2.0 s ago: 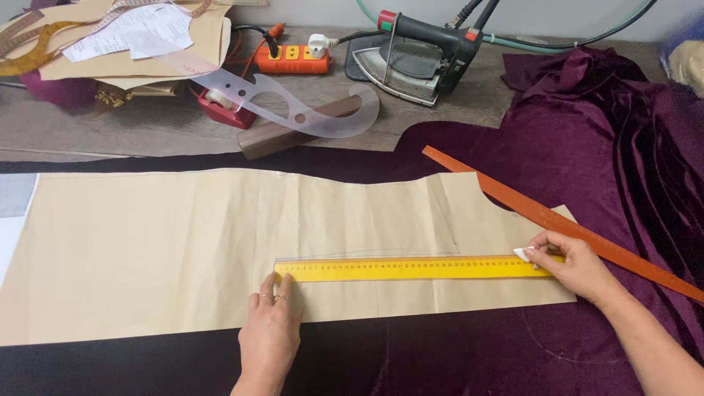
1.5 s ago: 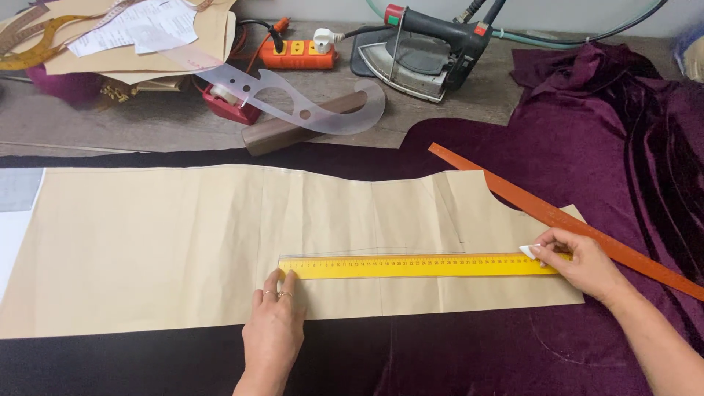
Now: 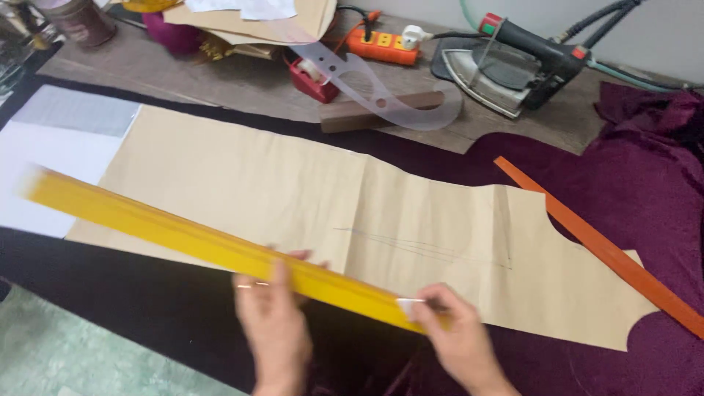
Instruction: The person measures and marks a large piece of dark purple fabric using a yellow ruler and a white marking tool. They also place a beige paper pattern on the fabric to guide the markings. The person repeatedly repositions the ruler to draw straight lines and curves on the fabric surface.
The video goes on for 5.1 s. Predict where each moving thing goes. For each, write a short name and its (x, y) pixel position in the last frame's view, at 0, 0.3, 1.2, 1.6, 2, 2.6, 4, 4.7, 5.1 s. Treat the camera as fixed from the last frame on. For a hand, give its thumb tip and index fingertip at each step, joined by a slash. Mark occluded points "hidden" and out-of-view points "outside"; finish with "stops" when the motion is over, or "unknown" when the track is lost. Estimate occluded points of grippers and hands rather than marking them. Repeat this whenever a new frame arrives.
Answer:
yellow straight ruler: (242, 256) (211, 296) (297, 328) (297, 329) (294, 329) (294, 327) outside outside outside
white tailor's chalk: (408, 307) (336, 247) (331, 253) (330, 253) (331, 253) (332, 254) outside outside outside
left hand: (278, 265)/(268, 254) (215, 335)/(224, 332) outside/(274, 361) (284, 393)/(272, 360) (279, 392)/(268, 359) (282, 393)/(270, 358) (259, 356)/(250, 348) (305, 342)/(298, 345) (304, 340)/(298, 345)
right hand: (417, 304)/(419, 305) (340, 240)/(342, 251) (334, 245)/(334, 254) (334, 245)/(335, 255) (334, 246)/(336, 254) (336, 246)/(337, 255) outside outside outside

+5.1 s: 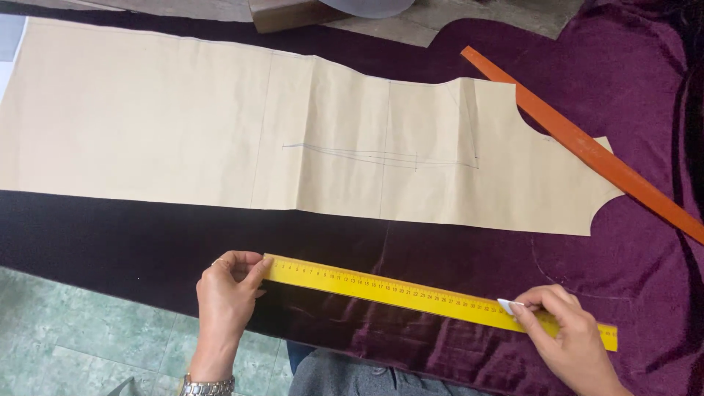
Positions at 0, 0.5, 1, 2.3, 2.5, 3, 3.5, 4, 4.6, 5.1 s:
yellow straight ruler: (438, 303) (434, 301) (433, 301) (411, 297) (411, 298) (422, 298) (432, 297) (430, 297) (381, 290) (388, 293)
white tailor's chalk: (507, 306) (489, 291) (483, 291) (619, 321) (620, 325) (629, 324) (634, 323) (639, 319) (250, 252) (312, 255)
left hand: (269, 258)/(263, 264) (266, 256)/(262, 264) (261, 257)/(258, 263) (258, 269)/(246, 272) (258, 269)/(245, 271) (262, 267)/(251, 272) (266, 266)/(257, 272) (263, 266)/(254, 270) (315, 302)/(286, 268) (305, 293)/(288, 270)
right hand: (517, 309)/(519, 311) (497, 293)/(498, 296) (493, 293)/(493, 295) (633, 320)/(627, 325) (634, 322)/(629, 328) (641, 321)/(635, 328) (647, 319)/(641, 328) (648, 314)/(645, 322) (254, 249)/(255, 250) (266, 240)/(267, 241)

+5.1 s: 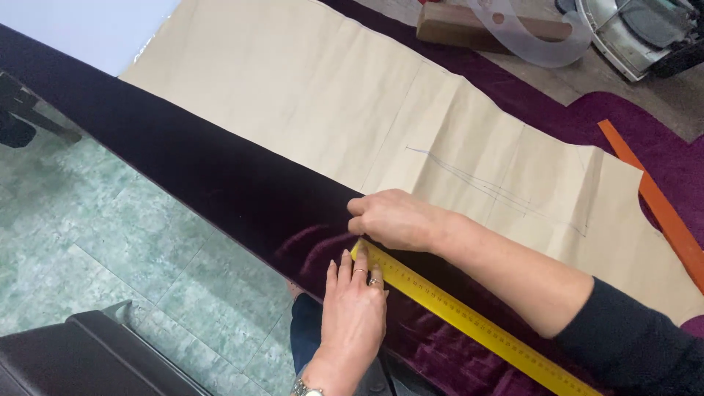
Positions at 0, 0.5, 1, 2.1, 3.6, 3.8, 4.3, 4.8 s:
yellow straight ruler: (473, 324) (464, 327) (482, 313) (401, 252) (280, 344) stops
white tailor's chalk: (424, 262) (488, 290) (562, 356) (440, 282) (392, 240) (386, 235) (386, 236) (373, 239)
left hand: (385, 292)/(375, 264) (415, 301)/(420, 286) (434, 252)/(423, 255) (368, 264)/(364, 241) (290, 334)/(287, 340) stops
right hand: (372, 229)/(373, 231) (488, 294)/(487, 295) (560, 363)/(561, 361) (439, 286)/(441, 283) (396, 239)/(394, 232) (390, 240)/(388, 228) (389, 236)/(388, 231) (375, 240)/(374, 235)

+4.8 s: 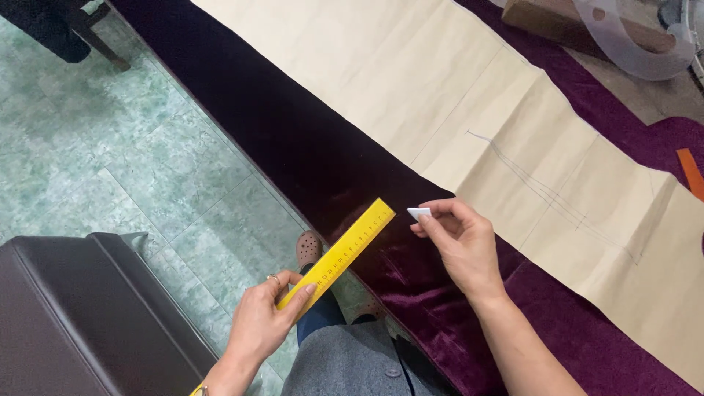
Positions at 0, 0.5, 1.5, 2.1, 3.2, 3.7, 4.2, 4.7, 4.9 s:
yellow straight ruler: (299, 298) (296, 299) (240, 225) (415, 288) (462, 309) (454, 305) (456, 305) (460, 309) (462, 310)
white tailor's chalk: (418, 213) (403, 219) (462, 348) outside outside outside outside stops
left hand: (311, 287)/(305, 293) (308, 290)/(300, 295) (118, 144)/(110, 156) (300, 166)/(289, 155) (344, 167)/(338, 169) (338, 166)/(328, 165) (337, 167)/(329, 165) (342, 168)/(330, 170) (345, 168)/(334, 170)
right hand: (421, 215)/(420, 211) (405, 220)/(406, 225) (462, 346)/(465, 345) outside outside outside outside stops

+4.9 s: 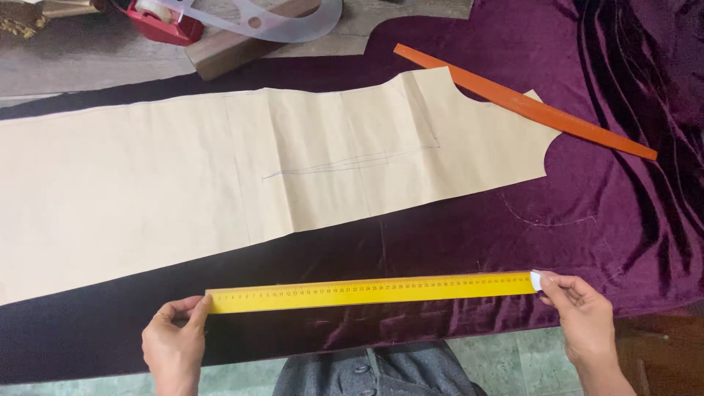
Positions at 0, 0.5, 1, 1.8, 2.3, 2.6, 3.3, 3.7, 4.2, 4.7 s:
yellow straight ruler: (376, 291) (373, 287) (369, 293) (362, 290) (367, 293) (368, 293) (361, 291) (366, 292) (407, 246) (491, 142)
white tailor's chalk: (537, 280) (319, 269) (259, 285) (390, 265) hidden hidden hidden (511, 265) (493, 275) (545, 218)
left hand: (206, 298)/(203, 305) (315, 329)/(294, 293) (349, 352)/(329, 296) (350, 345)/(332, 286) (393, 309)/(381, 293) (408, 327)/(419, 284) (447, 322)/(455, 277) (380, 299)/(379, 276) (396, 233)/(391, 218) (279, 252)/(274, 195)
right hand: (546, 281)/(546, 280) (324, 269)/(325, 271) (263, 282)/(260, 283) (391, 268)/(389, 268) (379, 281)/(383, 285) (478, 267)/(477, 275) (503, 265)/(504, 272) (512, 267)/(512, 267) (497, 274)/(500, 277) (549, 221)/(548, 220)

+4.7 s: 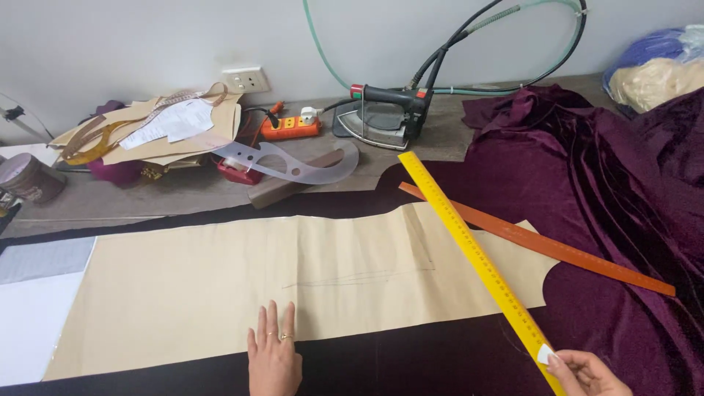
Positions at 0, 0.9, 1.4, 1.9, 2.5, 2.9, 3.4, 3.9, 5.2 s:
yellow straight ruler: (484, 270) (447, 275) (443, 307) (413, 310) (423, 360) (440, 367) stops
white tailor's chalk: (544, 354) (484, 359) (463, 390) outside outside outside outside stops
beige paper pattern: (264, 279) (254, 275) (240, 257) (226, 239) (226, 239) (226, 239) (226, 239) (226, 239) hidden
left hand: (288, 358)/(288, 305) (182, 279)/(184, 255) unknown
right hand: (548, 358)/(550, 357) (489, 365)/(492, 363) outside outside outside outside outside outside outside

